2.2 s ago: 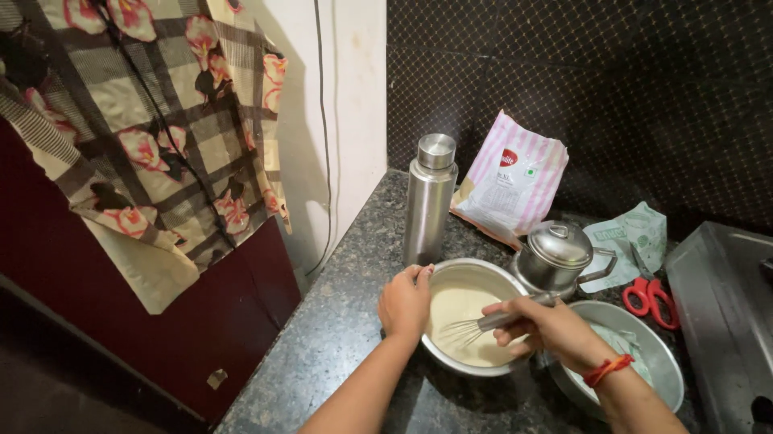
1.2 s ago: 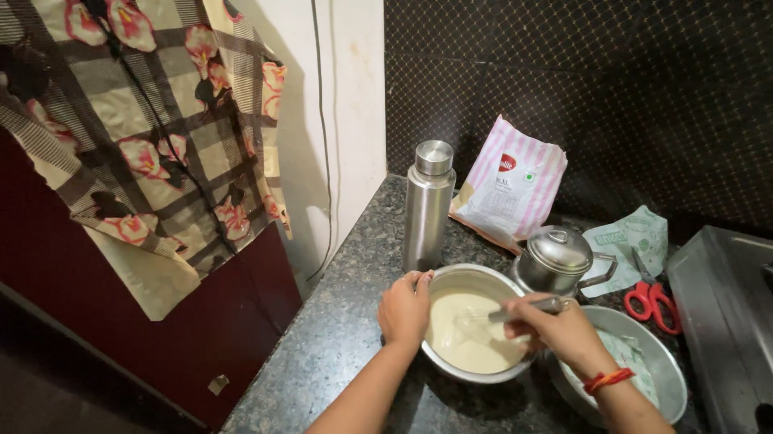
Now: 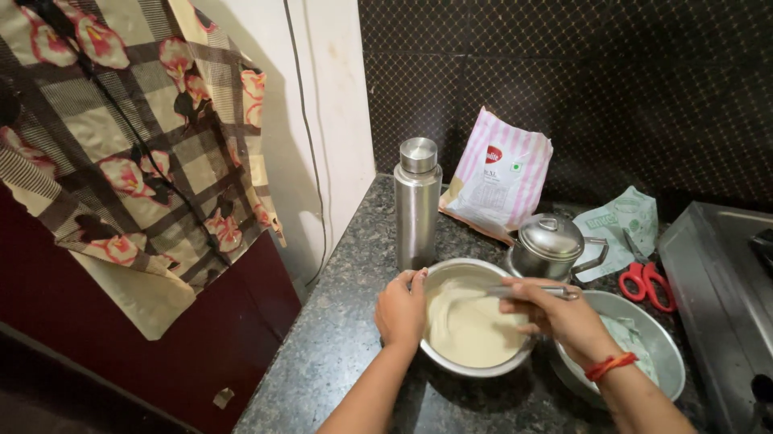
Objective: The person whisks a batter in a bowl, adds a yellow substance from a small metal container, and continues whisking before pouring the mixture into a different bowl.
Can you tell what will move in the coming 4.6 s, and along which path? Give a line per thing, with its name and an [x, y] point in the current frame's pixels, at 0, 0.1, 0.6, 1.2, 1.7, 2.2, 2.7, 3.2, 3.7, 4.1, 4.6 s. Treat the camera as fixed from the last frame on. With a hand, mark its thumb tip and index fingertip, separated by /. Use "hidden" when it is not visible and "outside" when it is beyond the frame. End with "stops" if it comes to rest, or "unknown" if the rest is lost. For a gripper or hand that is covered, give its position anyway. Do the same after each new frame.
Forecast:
steel wire whisk: [505, 292] [496, 313] [502, 322] [527, 309] [525, 322] [509, 324] [501, 320] [499, 320] [494, 319] [521, 294] [522, 307]
right hand: [515, 294]/[499, 295] [510, 295]/[496, 297] [523, 300]/[506, 303] [540, 301]/[522, 303] [536, 305]/[520, 310] [527, 306]/[510, 308] [517, 304]/[502, 305] [515, 300]/[501, 303] [516, 297]/[501, 301] [527, 294]/[511, 293] [532, 299]/[513, 300]

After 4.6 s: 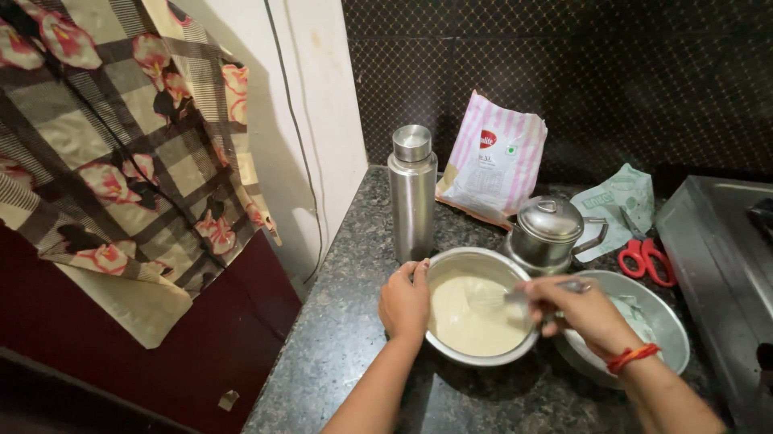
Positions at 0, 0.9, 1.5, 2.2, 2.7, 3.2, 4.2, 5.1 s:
steel wire whisk: [524, 293] [474, 295] [477, 291] [495, 297] [493, 310] [507, 312] [516, 309] [505, 304]
right hand: [534, 284]/[515, 286] [470, 299]/[458, 295] [475, 293]/[465, 291] [515, 279]/[496, 286] [512, 290]/[496, 295] [526, 288]/[508, 294] [540, 284]/[516, 294] [525, 288]/[507, 288]

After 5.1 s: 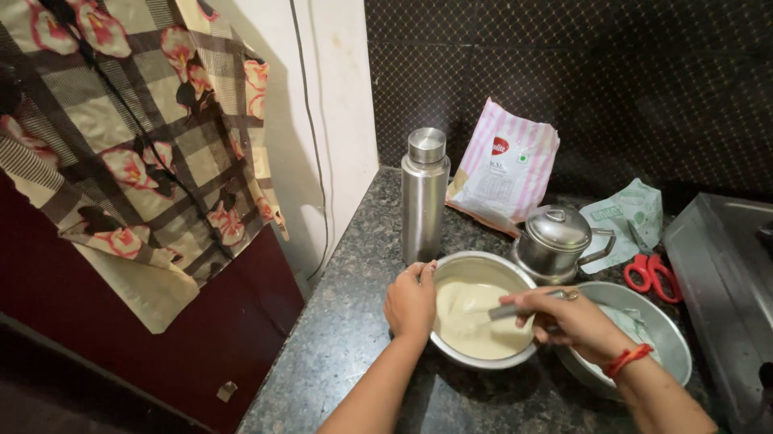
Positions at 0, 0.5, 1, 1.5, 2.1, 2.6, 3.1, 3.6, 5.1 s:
steel mixing bowl: [483, 310] [484, 309] [483, 307] [485, 309] [482, 312] [485, 319] [486, 317] [486, 317] [638, 256]
steel wire whisk: [510, 310] [522, 316] [526, 316] [508, 310] [524, 300] [529, 311] [543, 323] [521, 296] [770, 230]
left hand: [431, 263]/[426, 267] [431, 262]/[426, 266] [430, 261]/[426, 266] [431, 261]/[427, 267] [430, 261]/[428, 267] [432, 266]/[430, 273] [432, 266]/[429, 269] [437, 265]/[434, 270] [589, 191]/[569, 176]
right hand: [530, 295]/[512, 295] [540, 295]/[519, 299] [545, 295]/[525, 301] [528, 292]/[509, 298] [534, 296]/[515, 297] [542, 299]/[523, 303] [557, 312]/[539, 315] [517, 286]/[521, 286] outside

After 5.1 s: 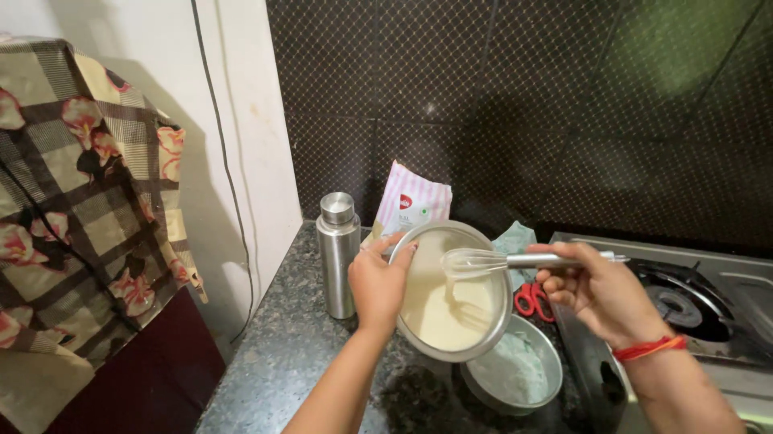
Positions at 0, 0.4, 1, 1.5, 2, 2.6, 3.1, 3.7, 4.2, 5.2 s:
steel mixing bowl: [451, 291] [469, 261] [462, 268] [463, 273] [457, 278] [451, 278] [453, 274] [442, 292] [404, 287] [415, 259]
steel wire whisk: [529, 260] [538, 273] [511, 246] [542, 228] [513, 302] [517, 232] [530, 228] [488, 289] [449, 287] [450, 268]
round lined metal cake tin: [511, 364] [511, 364] [511, 364] [511, 364] [511, 364] [511, 364] [511, 364] [511, 364] [495, 358] [448, 370]
left hand: [412, 246]/[401, 235] [433, 218]/[420, 208] [423, 229]/[409, 219] [426, 234]/[414, 225] [417, 241]/[404, 234] [410, 241]/[395, 235] [408, 238]/[397, 232] [392, 260]/[382, 259] [354, 260]/[346, 257] [380, 213]/[371, 205]
right hand: [569, 245]/[535, 253] [546, 266]/[529, 265] [549, 232]/[521, 239] [579, 208]/[543, 218] [523, 289]/[507, 294] [545, 219]/[518, 224] [551, 213]/[527, 219] [535, 248]/[506, 262] [454, 386]/[452, 359] [506, 245]/[477, 253]

